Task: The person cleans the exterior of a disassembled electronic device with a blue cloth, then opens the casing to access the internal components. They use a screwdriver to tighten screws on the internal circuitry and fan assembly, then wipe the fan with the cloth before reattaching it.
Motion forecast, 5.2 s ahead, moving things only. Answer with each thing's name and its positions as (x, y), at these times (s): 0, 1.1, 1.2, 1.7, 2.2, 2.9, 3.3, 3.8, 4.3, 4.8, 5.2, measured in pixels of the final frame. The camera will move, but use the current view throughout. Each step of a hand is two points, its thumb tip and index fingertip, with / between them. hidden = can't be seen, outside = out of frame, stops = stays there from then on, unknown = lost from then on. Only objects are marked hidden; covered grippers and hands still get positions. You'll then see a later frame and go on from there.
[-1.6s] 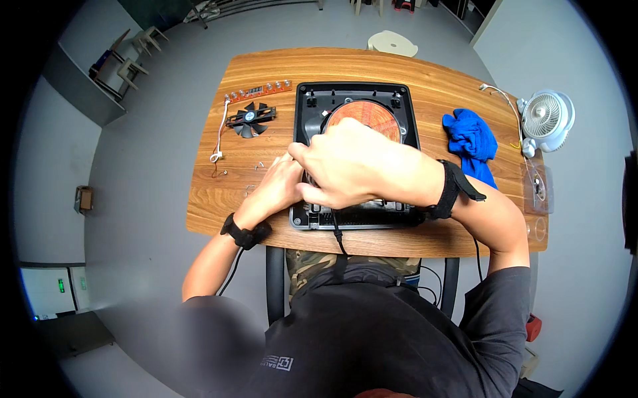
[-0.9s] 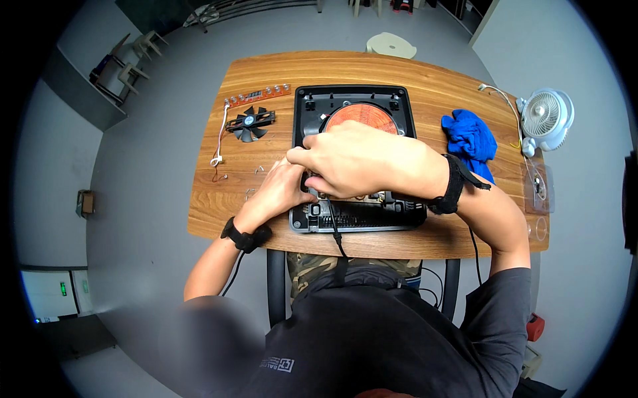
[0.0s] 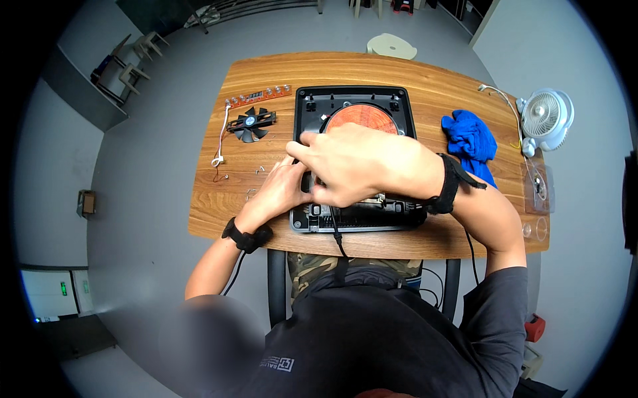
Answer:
stars-and-stripes screwdriver: hidden (319, 183) (320, 184) (318, 185) hidden hidden hidden (320, 150) (340, 132) stops
left hand: (315, 195)/(314, 167) (315, 199)/(315, 167) (316, 201)/(318, 168) (315, 200)/(316, 167) (315, 197)/(314, 168) (317, 199)/(317, 168) (315, 200)/(318, 168) (313, 201)/(317, 161) (317, 200)/(320, 147) (317, 199)/(323, 147) (317, 202)/(318, 153)
right hand: (316, 186)/(309, 160) (319, 182)/(310, 158) (325, 185)/(312, 163) (321, 185)/(311, 165) (315, 185)/(310, 163) (314, 183)/(309, 161) (316, 177)/(316, 163) (321, 156)/(328, 132) (337, 136)/(345, 115) (339, 137)/(347, 118) (336, 139)/(340, 120)

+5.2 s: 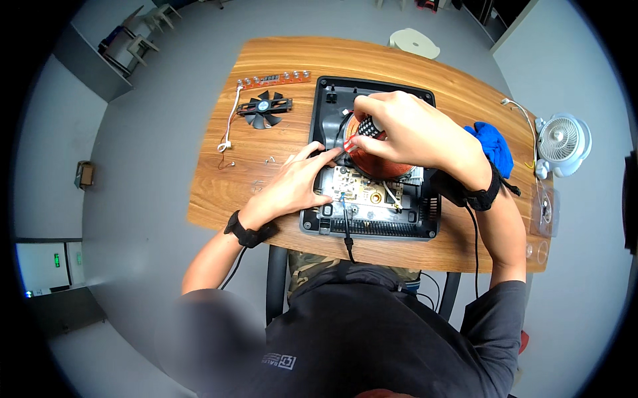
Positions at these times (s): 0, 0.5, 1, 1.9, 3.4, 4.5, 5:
stars-and-stripes screwdriver: (361, 134) (359, 138) (357, 144) (371, 135) (375, 126) (360, 146) (355, 147)
left hand: (327, 200)/(335, 149) (269, 152)/(271, 141) (271, 158)/(270, 152) (319, 155)/(322, 149) (308, 147)/(318, 147) (327, 202)/(333, 163) (328, 201)/(333, 165)
right hand: (361, 141)/(367, 121) (356, 144)/(368, 123) (354, 149)/(366, 128) (374, 139)/(380, 115) (383, 129)/(385, 105) (362, 155)/(365, 131) (354, 157)/(358, 133)

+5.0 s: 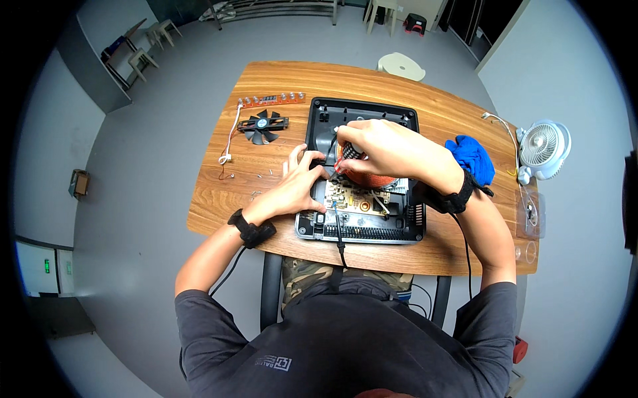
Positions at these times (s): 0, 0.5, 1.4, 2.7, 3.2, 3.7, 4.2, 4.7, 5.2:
stars-and-stripes screwdriver: (346, 157) (340, 158) hidden (337, 164) (335, 167) (338, 161) stops
right hand: (345, 166)/(348, 146) (335, 158)/(345, 139) (329, 155)/(344, 137) (333, 159)/(338, 143) (329, 165)/(327, 146) (337, 169)/(334, 146) (336, 161)/(334, 138) (335, 157)/(338, 139) (326, 162)/(338, 147)

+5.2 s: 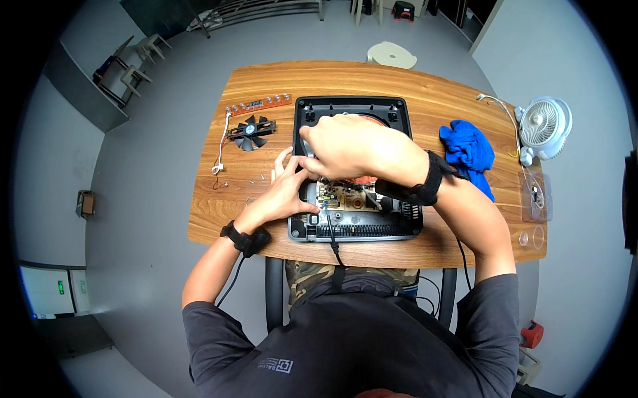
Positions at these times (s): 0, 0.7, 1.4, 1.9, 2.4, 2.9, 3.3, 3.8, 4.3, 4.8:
stars-and-stripes screwdriver: (321, 161) (320, 165) hidden hidden (407, 108) (470, 137) (472, 144) (452, 168) (447, 176) (444, 174)
round copper induction coil: (361, 179) (361, 179) (361, 179) (361, 179) (361, 179) (361, 179) (361, 179) (361, 179) (361, 179) (364, 149)
left hand: (315, 212)/(314, 179) (316, 214)/(316, 175) (315, 212)/(313, 180) (313, 212)/(311, 178) (311, 212)/(314, 179) (353, 170)/(356, 148) (457, 141)/(447, 125) (440, 176)/(444, 167) (432, 179)/(441, 171) (337, 135)/(335, 119)
right hand: (311, 163)/(323, 146) (317, 170)/(318, 148) (313, 167)/(322, 150) (318, 172)/(330, 153) (389, 113)/(401, 99) (458, 135)/(467, 132) (458, 138)/(466, 136) (439, 172)/(450, 174) (435, 180)/(445, 170) (434, 179)/(444, 173)

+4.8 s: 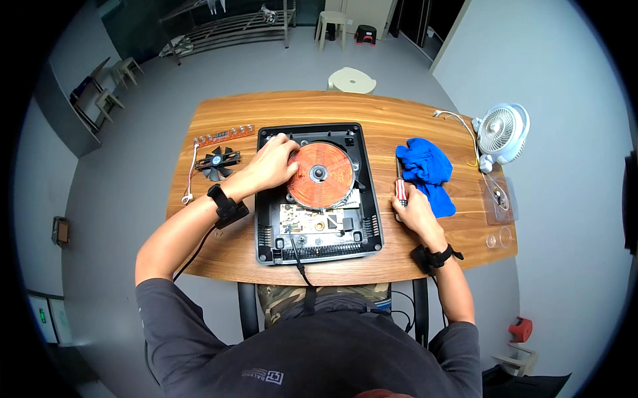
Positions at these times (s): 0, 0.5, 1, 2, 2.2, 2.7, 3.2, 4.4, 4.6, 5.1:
stars-and-stripes screwdriver: (401, 190) (398, 207) stops
round copper induction coil: (319, 174) (318, 173) (317, 172) (317, 173) (319, 175) (321, 198) (317, 203) stops
left hand: (297, 163)/(295, 148) (292, 164)/(284, 152) (294, 158)/(287, 150) (289, 169)/(282, 158) (288, 172)/(280, 165) (293, 204)/(282, 200) (290, 215)/(277, 210) (286, 215)/(273, 215) stops
right hand: (393, 196)/(403, 190) (362, 162)/(372, 160) (349, 166)/(354, 169) (354, 160)/(350, 163) (354, 161)/(352, 165) (350, 176)/(349, 178) (344, 184)/(345, 180) stops

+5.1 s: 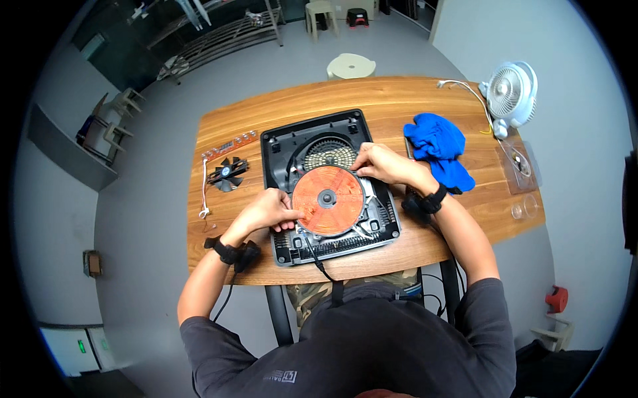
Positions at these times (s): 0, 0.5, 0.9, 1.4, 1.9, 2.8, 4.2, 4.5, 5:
stars-and-stripes screwdriver: (409, 149) (409, 149) (409, 149) (409, 149) (416, 170) (374, 165) (353, 192) (350, 183) (337, 198)
small metal screw: hidden hidden hidden hidden hidden hidden (301, 202) (307, 208) (306, 231)
left hand: (303, 214)/(290, 218) (276, 203)/(277, 198) (229, 201)/(228, 196) (234, 211)/(233, 206) (240, 218)/(237, 215) (277, 194)/(276, 191) (303, 205)/(300, 195) (308, 211)/(307, 198) (312, 227)/(316, 202)
right hand: (359, 175)/(352, 167) (363, 174)/(359, 169) (363, 174)/(357, 168) (400, 161)/(403, 151) (408, 177)/(422, 166) (390, 177)/(383, 159) (367, 199)/(362, 181) (358, 188)/(359, 167) (343, 207)/(336, 177)

